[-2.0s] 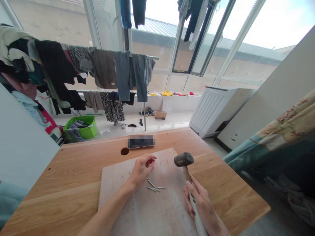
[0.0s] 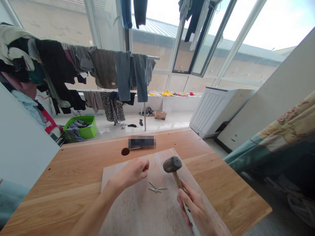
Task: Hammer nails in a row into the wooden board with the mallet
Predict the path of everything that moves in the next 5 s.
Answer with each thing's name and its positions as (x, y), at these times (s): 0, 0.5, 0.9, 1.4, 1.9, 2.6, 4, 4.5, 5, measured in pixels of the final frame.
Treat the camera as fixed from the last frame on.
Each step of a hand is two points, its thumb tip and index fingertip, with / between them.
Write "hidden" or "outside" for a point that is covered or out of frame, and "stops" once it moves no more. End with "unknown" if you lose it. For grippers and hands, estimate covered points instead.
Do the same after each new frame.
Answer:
rubber mallet with white grip: (180, 186) (180, 186) (176, 185) (163, 182) (180, 185) (175, 187) (181, 185) (175, 184) (175, 185)
left hand: (144, 172)/(148, 172) (147, 166)/(149, 167) (147, 167)/(150, 164) (147, 167)/(151, 160) (152, 187)/(155, 191) (142, 168)/(144, 169) (157, 196)/(160, 194) (157, 199)/(158, 197) (131, 175)/(135, 174)
right hand: (178, 188)/(173, 184) (178, 187)/(173, 184) (173, 186)/(167, 181) (160, 184)/(155, 177) (177, 188)/(171, 180) (173, 192)/(169, 181) (177, 186)/(172, 182) (172, 187)/(168, 178) (172, 187)/(168, 177)

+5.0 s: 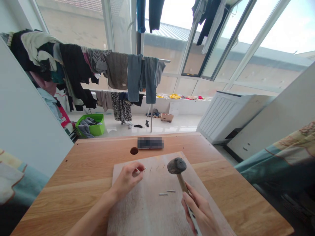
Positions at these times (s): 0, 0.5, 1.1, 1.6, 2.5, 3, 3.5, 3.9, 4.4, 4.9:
rubber mallet with white grip: (184, 188) (181, 189) (170, 187) (158, 187) (194, 191) (176, 190) (161, 188) (152, 188) (151, 188) (162, 187)
left hand: (140, 173)/(143, 173) (144, 170)/(146, 172) (144, 171)/(148, 171) (143, 171)/(147, 172) (159, 193)/(164, 195) (139, 170)/(142, 172) (139, 171)/(142, 168) (138, 172)/(142, 168) (136, 172)/(140, 172) (138, 173)/(142, 165)
right hand: (182, 190)/(177, 180) (178, 190)/(174, 181) (168, 189)/(163, 179) (155, 189)/(152, 180) (192, 194)/(184, 184) (174, 193)/(168, 184) (159, 190)/(154, 181) (148, 191)/(146, 180) (147, 192)/(145, 179) (161, 191)/(156, 179)

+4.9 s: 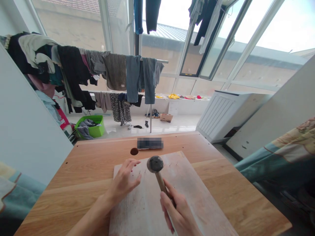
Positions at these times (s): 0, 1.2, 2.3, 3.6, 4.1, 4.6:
rubber mallet with white grip: (163, 187) (172, 188) (145, 192) (164, 206) stops
pale wooden board: (157, 202) (157, 202) (157, 202) (219, 199) (209, 197) (153, 200)
left hand: (139, 174)/(142, 166) (131, 173)/(133, 173) (130, 176)/(134, 170) outside/(189, 208) (174, 212)/(176, 196) (103, 208)/(104, 194)
right hand: (162, 191)/(157, 179) (170, 191)/(164, 181) (139, 198)/(139, 188) unknown

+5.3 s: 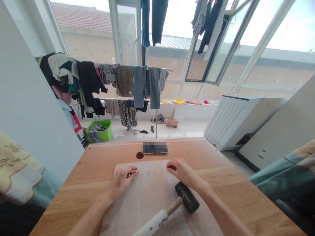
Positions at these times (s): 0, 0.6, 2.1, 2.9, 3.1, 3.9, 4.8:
rubber mallet with white grip: (168, 212) (168, 212) (168, 212) (168, 212) (168, 212) (206, 196) (206, 195)
pale wooden board: (155, 200) (155, 200) (105, 203) (157, 202) (169, 202) stops
silver nail: hidden hidden hidden hidden hidden (174, 171) (185, 168)
left hand: (137, 173)/(139, 171) (146, 172)/(147, 172) unknown
right hand: (165, 169)/(164, 166) (153, 172)/(152, 167) (154, 211)/(148, 195) unknown

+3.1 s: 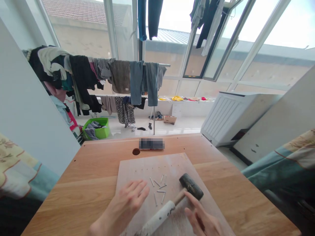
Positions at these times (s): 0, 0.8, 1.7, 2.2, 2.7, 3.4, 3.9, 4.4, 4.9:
rubber mallet with white grip: (175, 202) (199, 191) (199, 190) (194, 179) (198, 182) (198, 185) (194, 184) (190, 182) (186, 181)
silver nail: hidden (169, 167) (180, 164) (178, 162) (178, 163) (178, 164) hidden hidden hidden
left hand: (139, 194)/(149, 191) (167, 169)/(172, 169) (179, 164)/(183, 166) (176, 166)/(183, 158) (167, 178)/(166, 183) (171, 164)/(175, 164) (170, 166)/(175, 159) unknown
right hand: (188, 209)/(184, 193) (198, 195)/(198, 180) (194, 188)/(192, 180) (189, 177)/(187, 171) (195, 182)/(191, 176) (195, 185)/(190, 178) unknown

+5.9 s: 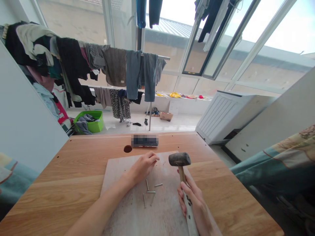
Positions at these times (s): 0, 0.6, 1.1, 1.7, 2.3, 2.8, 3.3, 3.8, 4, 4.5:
rubber mallet with white grip: (184, 183) (181, 182) (173, 180) (172, 181) (178, 179) (177, 179) (169, 176) (165, 180) (165, 180) (162, 180)
silver nail: (158, 185) (158, 185) (158, 185) (158, 185) (161, 170) (150, 164) stops
left hand: (155, 162)/(159, 162) (157, 165)/(160, 162) (157, 166)/(163, 159) (157, 166)/(158, 158) (153, 181)/(158, 184) (148, 165)/(150, 166) (149, 165)/(151, 166) (148, 167)/(154, 162) (148, 167)/(155, 159) (147, 167)/(154, 159)
right hand: (181, 180)/(176, 171) (179, 181)/(175, 172) (172, 180)/(165, 171) (170, 182)/(166, 171) (175, 178)/(172, 169) (175, 178)/(172, 169) (167, 174)/(163, 166) (163, 180)/(161, 168) (163, 181)/(160, 169) (159, 182)/(157, 171)

